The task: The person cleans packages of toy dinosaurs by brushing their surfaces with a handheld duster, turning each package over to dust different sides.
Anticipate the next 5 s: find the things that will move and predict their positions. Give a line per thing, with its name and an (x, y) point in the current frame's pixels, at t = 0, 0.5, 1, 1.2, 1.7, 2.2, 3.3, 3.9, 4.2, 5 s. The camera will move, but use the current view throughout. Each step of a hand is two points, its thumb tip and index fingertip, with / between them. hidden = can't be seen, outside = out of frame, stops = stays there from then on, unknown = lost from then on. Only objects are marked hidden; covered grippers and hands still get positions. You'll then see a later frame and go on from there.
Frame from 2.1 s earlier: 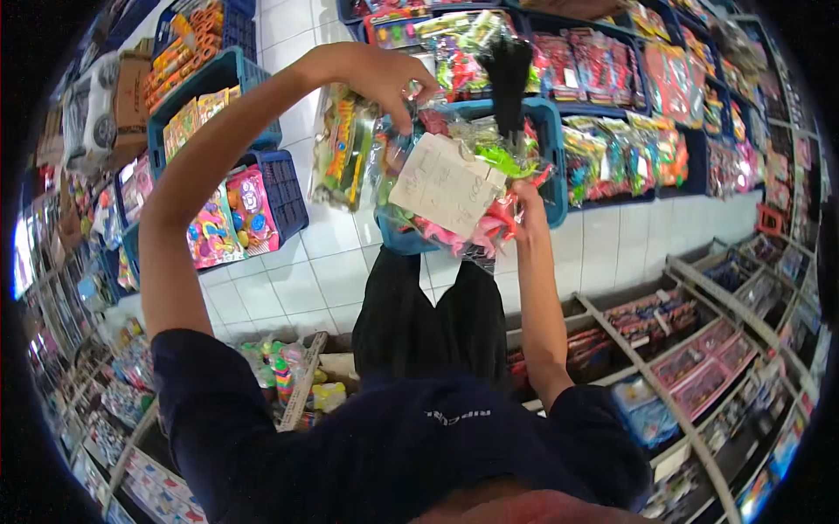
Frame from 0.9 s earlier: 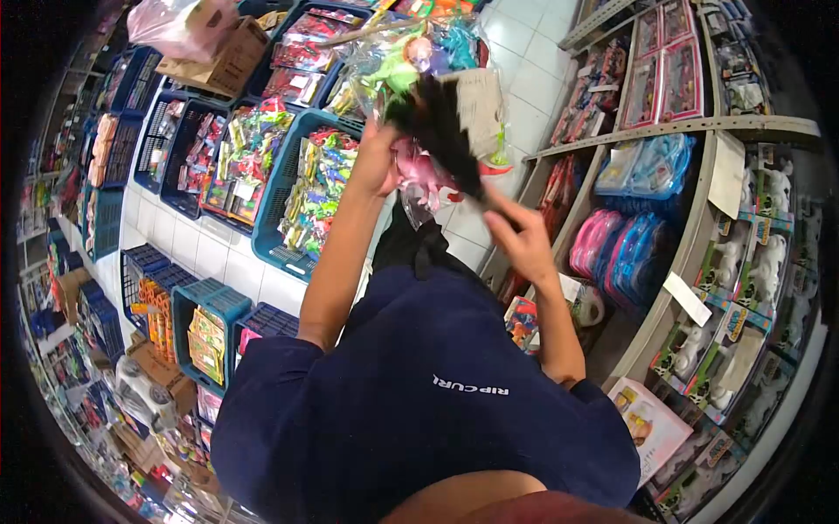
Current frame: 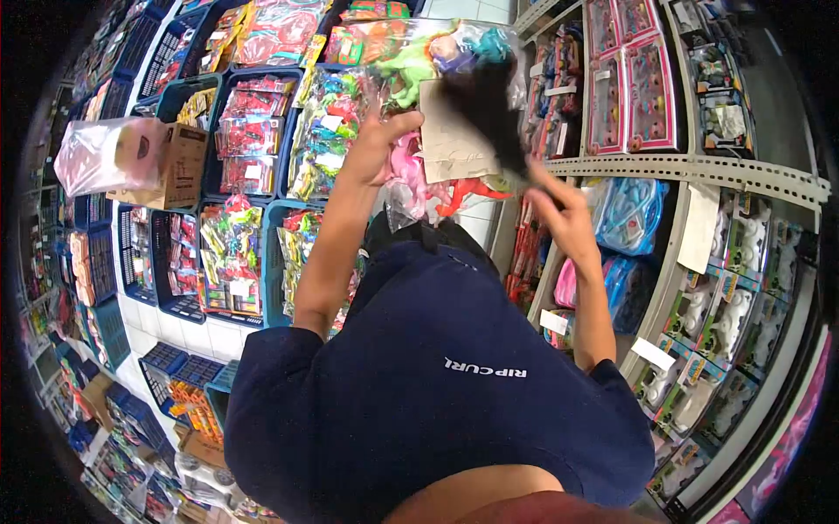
clear bag of toy dinosaurs with paper label: (443, 115) (481, 105) (466, 139) (456, 142) (417, 83) (414, 79) (442, 69) (496, 114) (533, 139) (635, 238)
black feather duster: (496, 121) (513, 96) (500, 87) (492, 90) (410, 154) (427, 151) (438, 159) (578, 120) (586, 136) (638, 253)
left hand: (407, 120)/(394, 80) (438, 55)/(459, 57) (429, 85)/(455, 89) (419, 82)/(450, 84) (347, 54)/(383, 43) (344, 63)/(380, 51) (350, 36)/(407, 21) (434, 75)/(470, 87) (496, 92)/(521, 106) (641, 187)/(628, 211)
right hand: (544, 187)/(546, 154) (562, 168)/(557, 139) (562, 157)/(554, 121) (572, 155)/(560, 117) (475, 223)/(471, 186) (485, 221)/(480, 192) (496, 208)/(492, 183) (584, 206)/(582, 176) (612, 217)/(614, 189) (642, 317)/(651, 298)

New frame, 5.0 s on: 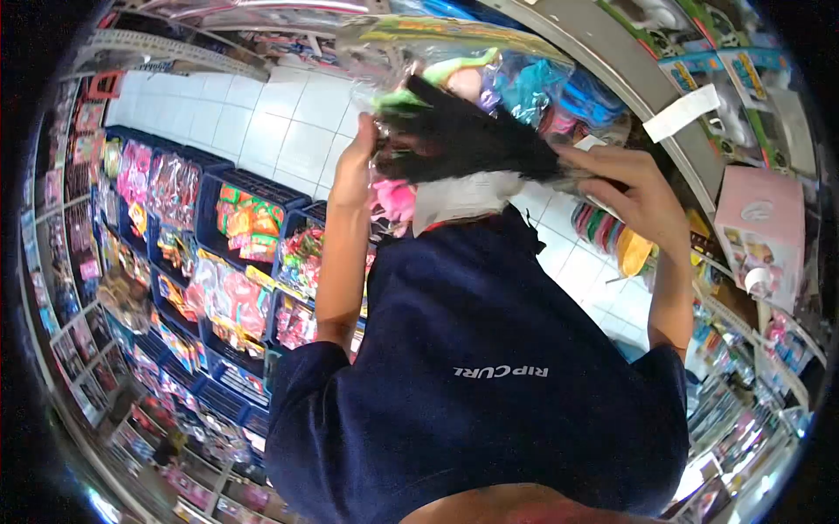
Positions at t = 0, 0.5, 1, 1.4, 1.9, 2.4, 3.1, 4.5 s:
clear bag of toy dinosaurs with paper label: (459, 118) (464, 100) (422, 96) (413, 84) (413, 86) (379, 71) (352, 60) (433, 57)
black feather duster: (478, 141) (513, 156) (502, 132) (531, 84) (543, 72) (531, 118) (500, 100) (662, 8)
left hand: (359, 121)/(412, 117) (354, 84)/(389, 72) (321, 78)/(369, 62) (305, 68)/(347, 48) (297, 60)/(340, 33) (261, 76)/(303, 36) (238, 81)/(269, 49) (337, 117)/(356, 84)
right hand: (596, 177)/(573, 140) (611, 183)/(595, 149) (596, 169)/(578, 132) (602, 151)/(590, 118) (642, 164)/(618, 119) (630, 165)/(600, 135) (518, 180)/(514, 161) (617, 131)/(614, 104)

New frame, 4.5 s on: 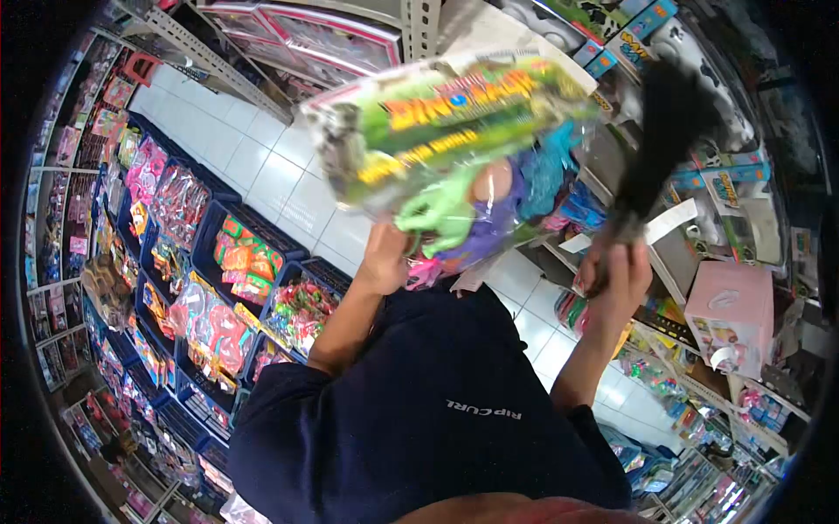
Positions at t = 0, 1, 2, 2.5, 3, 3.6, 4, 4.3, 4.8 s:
clear bag of toy dinosaurs with paper label: (472, 177) (466, 220) (446, 213) (432, 208) (401, 217) (399, 218) (392, 231) (391, 218) (386, 211)
black feather duster: (658, 151) (533, 192) (497, 200) (465, 218) (424, 166) (376, 240) (445, 254) (474, 255) (517, 267)
left hand: (388, 214)/(404, 184) (418, 246)/(421, 214) (386, 192)/(407, 180) (371, 174)/(393, 164) (343, 207)/(371, 193) (312, 228)/(335, 202) (314, 207)/(350, 176) (315, 209)/(345, 190) (304, 221)/(333, 193)
right hand: (602, 255)/(604, 231) (567, 281)/(570, 271) (543, 268)/(544, 242) (536, 279)/(521, 251) (505, 221)/(487, 190) (503, 251)/(462, 226) (547, 241)/(525, 211) (552, 261)/(536, 239) (539, 266)/(528, 249)

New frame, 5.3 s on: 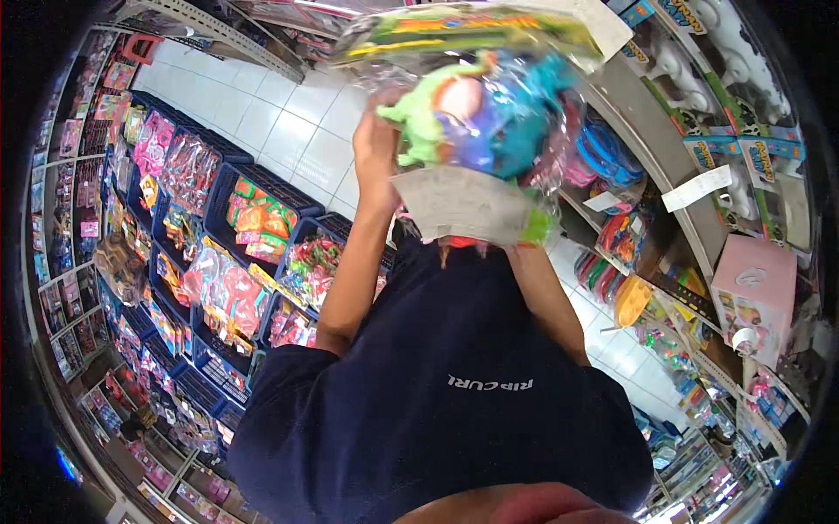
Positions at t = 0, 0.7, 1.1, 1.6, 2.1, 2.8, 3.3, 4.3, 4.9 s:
clear bag of toy dinosaurs with paper label: (475, 138) (377, 126) (432, 128) (436, 145) (426, 128) (426, 123) (431, 126) (420, 129) (421, 133)
black feather duster: (514, 169) (448, 86) (420, 151) (425, 191) (500, 47) (416, 149) (429, 194) (427, 147) (423, 162)
left hand: (376, 113)/(407, 98) (366, 149)/(341, 126) (412, 172)/(399, 144) (385, 155)/(392, 149) (396, 162)/(400, 150) (377, 145)/(381, 134) (368, 130)/(387, 127) (353, 132)/(384, 136) (343, 142)/(374, 134)
right hand: (496, 178)/(464, 168) (457, 162)/(464, 135) (514, 179)/(503, 139) (526, 193)/(501, 157) (540, 155)/(543, 112) (521, 196)/(504, 158) (542, 216)/(518, 181) (545, 177)/(518, 145) (536, 195)/(511, 162)

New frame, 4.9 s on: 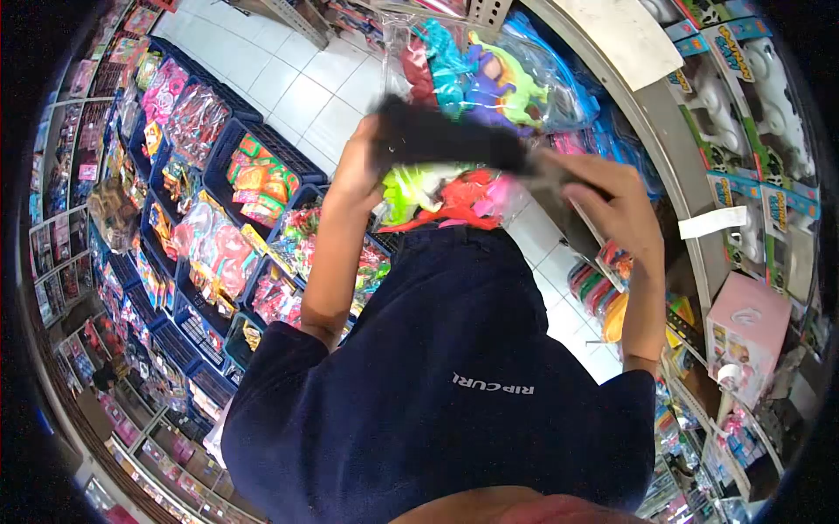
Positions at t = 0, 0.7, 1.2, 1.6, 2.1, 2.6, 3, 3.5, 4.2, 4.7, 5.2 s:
clear bag of toy dinosaurs with paper label: (461, 111) (450, 115) (452, 108) (455, 106) (458, 105) (453, 108) (451, 107) (451, 88) (443, 71) (431, 66) (436, 75)
black feather duster: (459, 141) (444, 194) (482, 135) (557, 64) (494, 176) (498, 196) (535, 113) (511, 149) (469, 200) (502, 172) (516, 180)
right hand: (569, 197)/(550, 159) (554, 216)/(533, 186) (590, 168)/(579, 137) (623, 147)/(621, 114) (599, 196)/(583, 166) (593, 208)/(573, 177) (615, 192)/(607, 157) (603, 203)/(594, 167) (538, 223)/(533, 203) (534, 224)/(534, 202) (536, 218)/(537, 198)

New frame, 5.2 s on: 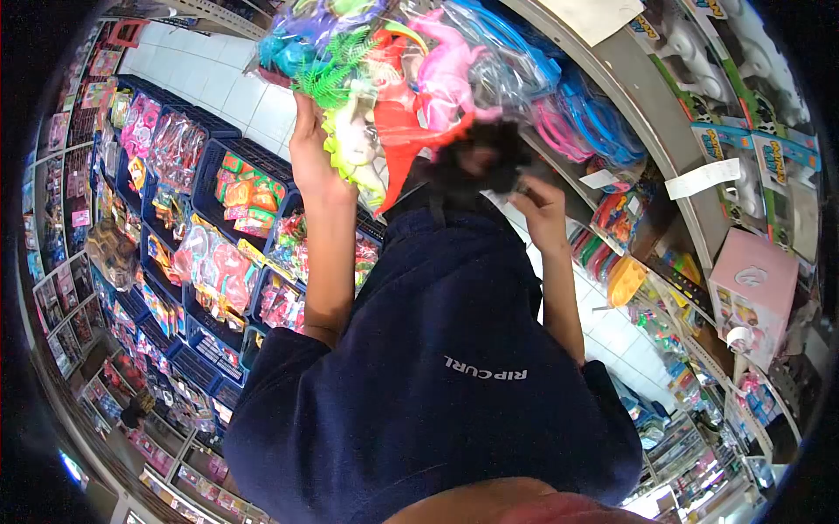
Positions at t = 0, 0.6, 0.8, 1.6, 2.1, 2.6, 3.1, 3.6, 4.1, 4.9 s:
clear bag of toy dinosaurs with paper label: (370, 72) (400, 67) (395, 60) (381, 58) (395, 56) (389, 72) (394, 84) (399, 77) (353, 57) (356, 72)
black feather duster: (482, 160) (483, 147) (414, 170) (440, 135) (380, 174) (458, 51) (450, 33) (491, 38) (483, 93) (493, 90)
left hand: (297, 99)/(328, 75) (313, 89)/(358, 59) (317, 85)/(357, 57) (304, 94)/(350, 64) (318, 105)/(357, 96) (361, 115)/(389, 116) (364, 114)/(379, 102) (359, 114)/(385, 128) (283, 106)/(322, 97) (284, 116)/(311, 84)
right hand: (509, 196)/(507, 175) (513, 200)/(506, 183) (508, 197)/(500, 192) (504, 210)/(501, 190) (481, 210)/(471, 187) (497, 163)/(493, 134) (494, 152)/(494, 115) (515, 145)/(514, 122) (506, 191)/(502, 181) (501, 173)/(501, 178)

